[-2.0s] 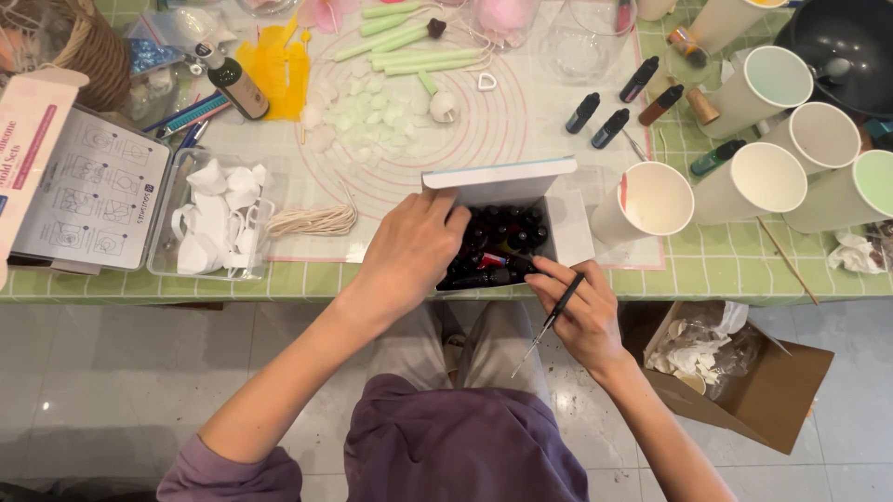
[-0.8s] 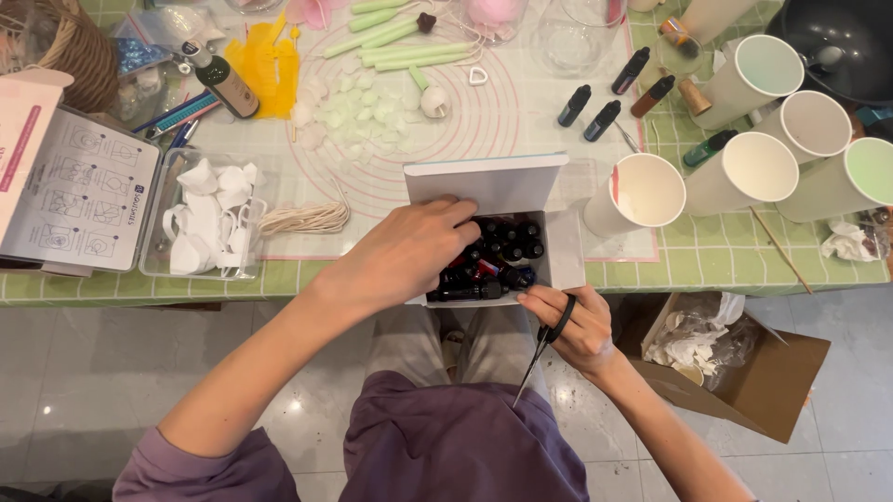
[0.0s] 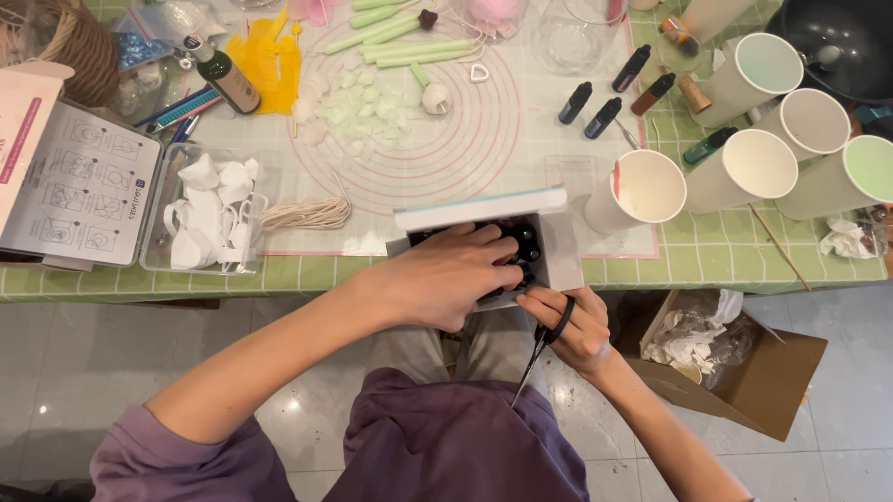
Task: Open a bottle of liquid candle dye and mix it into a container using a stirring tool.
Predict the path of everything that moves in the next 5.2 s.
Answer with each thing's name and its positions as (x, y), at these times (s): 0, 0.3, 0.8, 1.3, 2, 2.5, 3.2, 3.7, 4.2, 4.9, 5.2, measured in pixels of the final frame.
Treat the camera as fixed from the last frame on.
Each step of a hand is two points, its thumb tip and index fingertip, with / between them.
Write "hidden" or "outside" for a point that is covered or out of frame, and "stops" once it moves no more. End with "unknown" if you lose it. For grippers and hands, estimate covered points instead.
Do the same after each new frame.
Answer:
white box of dye bottles: (486, 251) (480, 265) (486, 237) (483, 232) (480, 227) (478, 224) (471, 229) (470, 234) (471, 257) stops
black-handled scissors: (540, 347) (539, 351) (551, 326) (590, 314) (610, 290) (594, 288) (579, 277) (574, 273) (582, 272) (609, 286) (629, 294)
blue dye bottle: hidden hidden hidden hidden hidden hidden hidden hidden (522, 233) (545, 252) (564, 247)
black bottle cap: hidden hidden hidden hidden hidden hidden hidden hidden (496, 220) (527, 222) (538, 224)
left hand: (461, 306)/(506, 286) (444, 317)/(480, 292) (487, 282)/(519, 261) (486, 286)/(533, 268) (512, 258)/(502, 261) (515, 261)/(502, 262) (496, 262)/(496, 255) (496, 260)/(504, 251) (514, 216)/(521, 218) (543, 239)/(547, 221) (486, 305)/(477, 261)
right hand: (540, 302)/(524, 294) (539, 310)/(524, 300) (532, 279)/(542, 266) (552, 277)/(572, 250) (560, 273)/(567, 249) (550, 269)/(560, 246) (542, 269)/(554, 242) (538, 269)/(549, 244) (544, 268)/(553, 232) (551, 273)/(549, 245) (563, 273)/(578, 242)

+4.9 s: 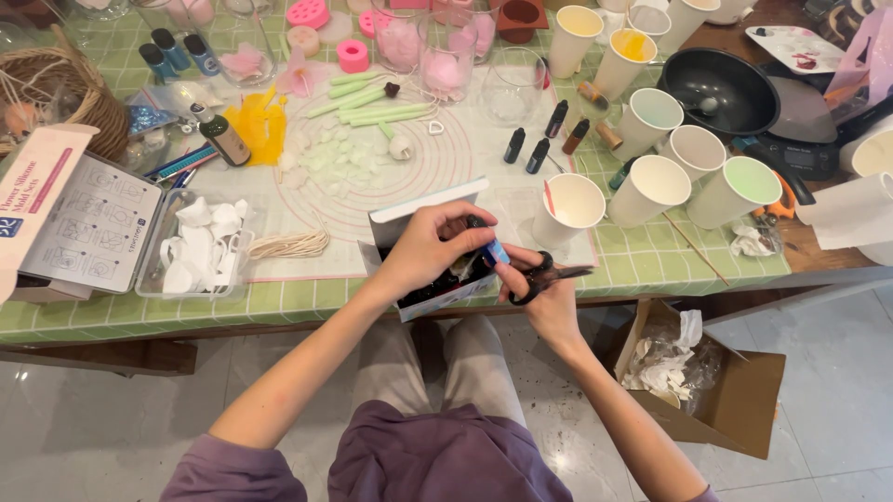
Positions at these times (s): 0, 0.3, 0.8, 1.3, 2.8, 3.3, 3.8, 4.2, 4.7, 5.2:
white box of dye bottles: (435, 257) (438, 254) (436, 256) (398, 235) outside hidden hidden hidden hidden hidden
black-handled scissors: (550, 276) (565, 280) (587, 254) (605, 234) (489, 222) (500, 246) (621, 253) (674, 185) (623, 122) (625, 153)
blue dye bottle: (494, 251) (509, 247) (541, 266) (575, 218) (479, 212) (453, 248) (498, 189) (529, 159) (560, 133) (562, 142)
black bottle cap: (477, 227) (487, 229) (515, 273) (585, 193) (494, 185) (429, 241) (501, 172) (534, 127) (577, 121) (585, 141)
left hand: (489, 236)/(493, 225) (447, 293)/(436, 255) (425, 312)/(413, 296) (390, 292)/(373, 300) outside (301, 279)/(270, 262) (501, 198)/(500, 186) (519, 159)/(549, 163) (566, 122)/(580, 145) (571, 147)/(573, 133)
right hand: (501, 269)/(499, 248) (511, 268)/(520, 241) (553, 277)/(557, 256) (597, 229)/(573, 214) (488, 222)/(463, 215) (464, 258)/(454, 243) (577, 243)/(562, 232) (625, 171)/(607, 158) (587, 121)/(580, 114) (592, 138)/(586, 143)

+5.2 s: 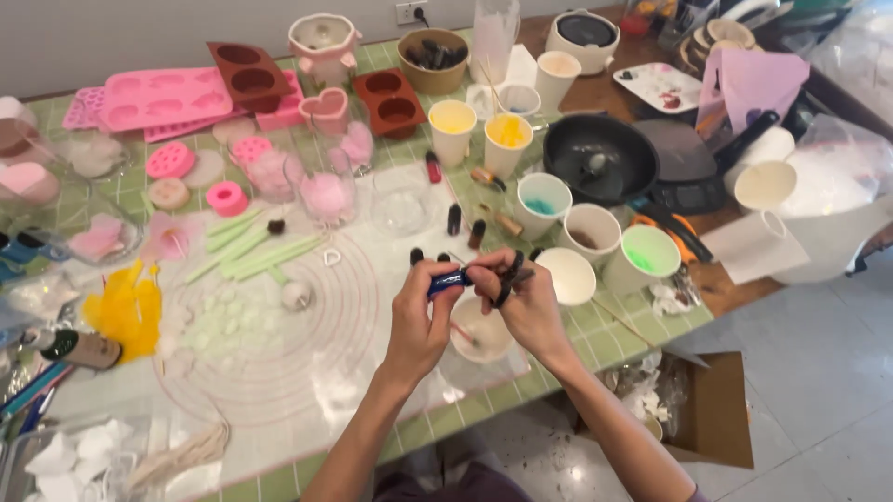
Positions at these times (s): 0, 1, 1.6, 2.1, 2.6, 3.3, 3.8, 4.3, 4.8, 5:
black-handled scissors: (512, 278) (512, 397) (476, 421) (486, 392) (491, 409) (480, 430) (480, 425) (492, 399) (461, 422) (464, 422)
blue dye bottle: (445, 282) (453, 403) (441, 425) (422, 395) (429, 411) (424, 411) (422, 404) (434, 405) (433, 414) (433, 421)
black bottle cap: (469, 276) (470, 391) (453, 385) (441, 381) (450, 399) (448, 400) (448, 395) (456, 395) hidden hidden
left hand: (455, 288)/(452, 273) (458, 420)/(452, 395) (461, 427)/(455, 438) (437, 413)/(415, 425) (452, 435)/(427, 443) (423, 384)/(438, 417) (408, 377)/(428, 390) (439, 418)/(429, 391) (440, 422)/(428, 405) (451, 428)/(438, 404)
right hand: (475, 270)/(472, 272) (474, 389)/(473, 377) (440, 419)/(444, 413) (456, 399)/(444, 374) (460, 431)/(448, 376) (454, 417)/(447, 395) (457, 409)/(447, 387) (465, 396)/(461, 384) (437, 408)/(439, 395) (440, 408)/(442, 397)

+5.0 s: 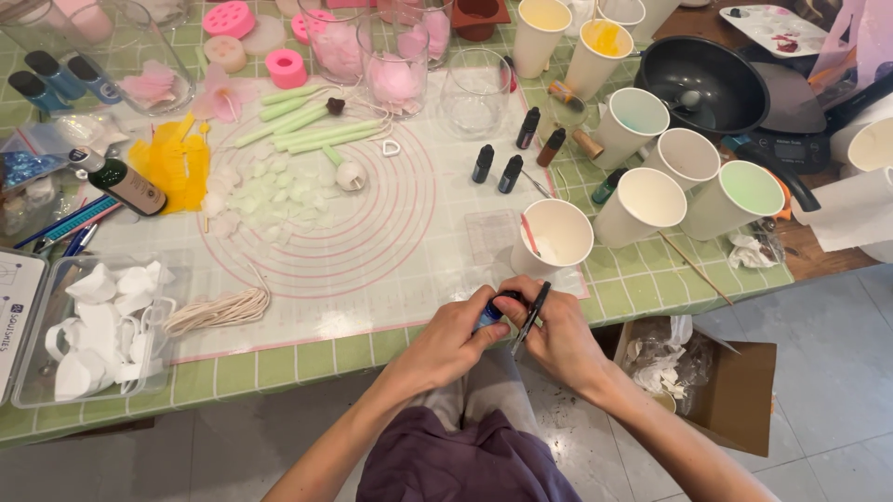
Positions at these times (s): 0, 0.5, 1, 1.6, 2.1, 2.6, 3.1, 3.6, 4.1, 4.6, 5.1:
black-handled scissors: (526, 319) (517, 338) (489, 305) (454, 272) (436, 273) (454, 274) stops
blue dye bottle: (488, 317) (475, 331) (402, 289) (351, 260) (393, 246) (459, 299) (524, 328) (481, 315) (472, 350) (470, 316) (455, 292)
black bottle cap: hidden hidden (410, 264) (321, 239) (376, 228) (438, 284) (529, 306) (472, 295) hidden hidden hidden
left hand: (506, 327)/(494, 303) (493, 346)/(492, 342) (432, 298)/(417, 306) (330, 244)/(357, 241) (397, 234)/(400, 230) (459, 300)/(449, 280) (533, 326)/(541, 338) (467, 307)/(487, 301) (452, 362)/(452, 343) (464, 291)/(445, 300) (445, 264)/(427, 288)
right hand: (500, 304)/(503, 295) (483, 325)/(483, 316) (504, 319)/(480, 275) (441, 305)/(421, 281) (445, 299)/(451, 289) (451, 336)/(449, 284) (501, 347)/(505, 346) (461, 310)/(464, 323) (479, 352)/(457, 363) (465, 323)/(460, 292) (448, 306)/(444, 293)

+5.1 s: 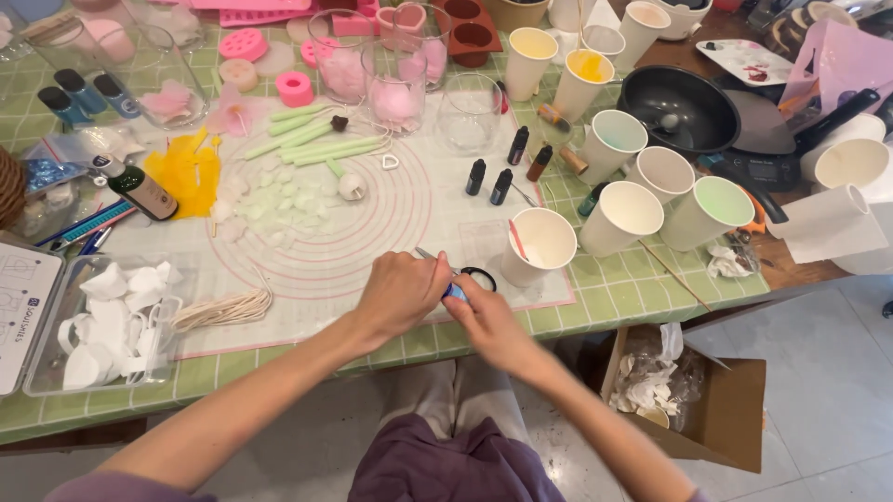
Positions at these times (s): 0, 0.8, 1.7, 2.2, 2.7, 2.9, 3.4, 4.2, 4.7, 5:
black-handled scissors: (458, 272) (458, 272) (458, 272) (458, 272) (457, 277) (454, 277) (475, 303) (744, 349) (782, 382) (785, 403)
blue dye bottle: (455, 290) (439, 283) (477, 293) (497, 302) (426, 272) (420, 264) (412, 261) (709, 317) (744, 330) (748, 344)
black bottle cap: hidden (425, 275) (446, 259) (457, 251) (467, 253) stops
left hand: (446, 263)/(428, 286) (434, 245)/(410, 289) (466, 264)/(468, 251) (467, 260)/(463, 243) (428, 283)/(421, 269) (422, 277)/(421, 259) (409, 274)/(414, 250) (706, 326)/(714, 314) (722, 336)/(743, 325) (718, 346)/(746, 336)
right hand: (448, 303)/(444, 291) (428, 292)/(447, 283) (474, 299)/(471, 284) (489, 313)/(487, 297) (476, 305)/(483, 273) (469, 300)/(481, 278) (498, 321)/(494, 320) (705, 373)/(752, 370) (741, 389)/(793, 424) (755, 413)/(761, 417)

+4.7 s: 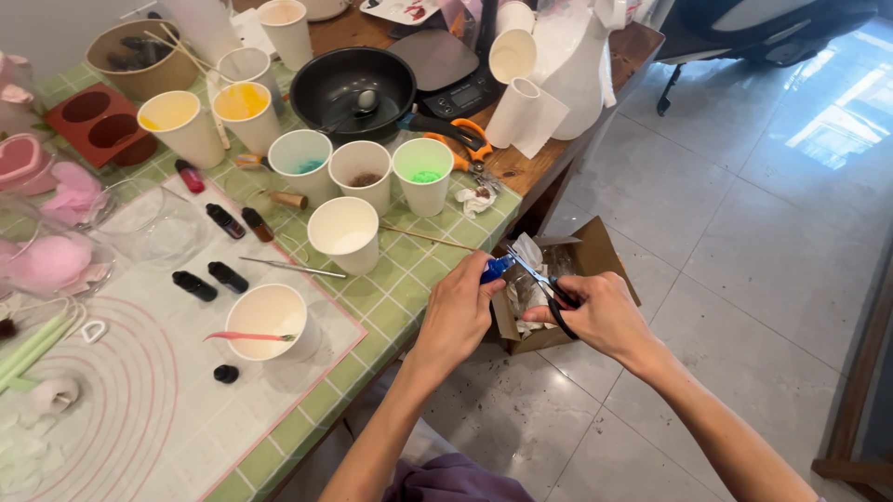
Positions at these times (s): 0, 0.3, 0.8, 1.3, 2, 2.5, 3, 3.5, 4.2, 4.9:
black-handled scissors: (548, 287) (567, 297) (561, 295) (563, 298) (592, 285) (519, 292) (402, 284) stops
blue dye bottle: (495, 268) (515, 270) (522, 277) (509, 273) (515, 275) (337, 321) (234, 309) (238, 279) (228, 289) (199, 336)
white paper cup with pink stirrer: (269, 323) (269, 323) (269, 323) (269, 323) (269, 323) (269, 323) (269, 323) (270, 304) (280, 322) (284, 326)
left hand: (484, 284)/(492, 264) (497, 286)/(509, 264) (513, 291)/(522, 270) (500, 285)/(504, 271) (524, 288)/(521, 276) (345, 338)/(333, 310) (259, 317)/(244, 293) (269, 288)/(244, 285) (249, 295)/(236, 287) (215, 344)/(194, 323)
right hand: (525, 316)/(578, 312) (553, 321)/(564, 316) (536, 329)/(581, 311) (549, 320)/(551, 320) (584, 271)/(587, 306) (494, 342)/(507, 287) (402, 307)/(407, 264) (317, 352)/(300, 258) (309, 358)/(294, 289) (305, 351)/(299, 290)

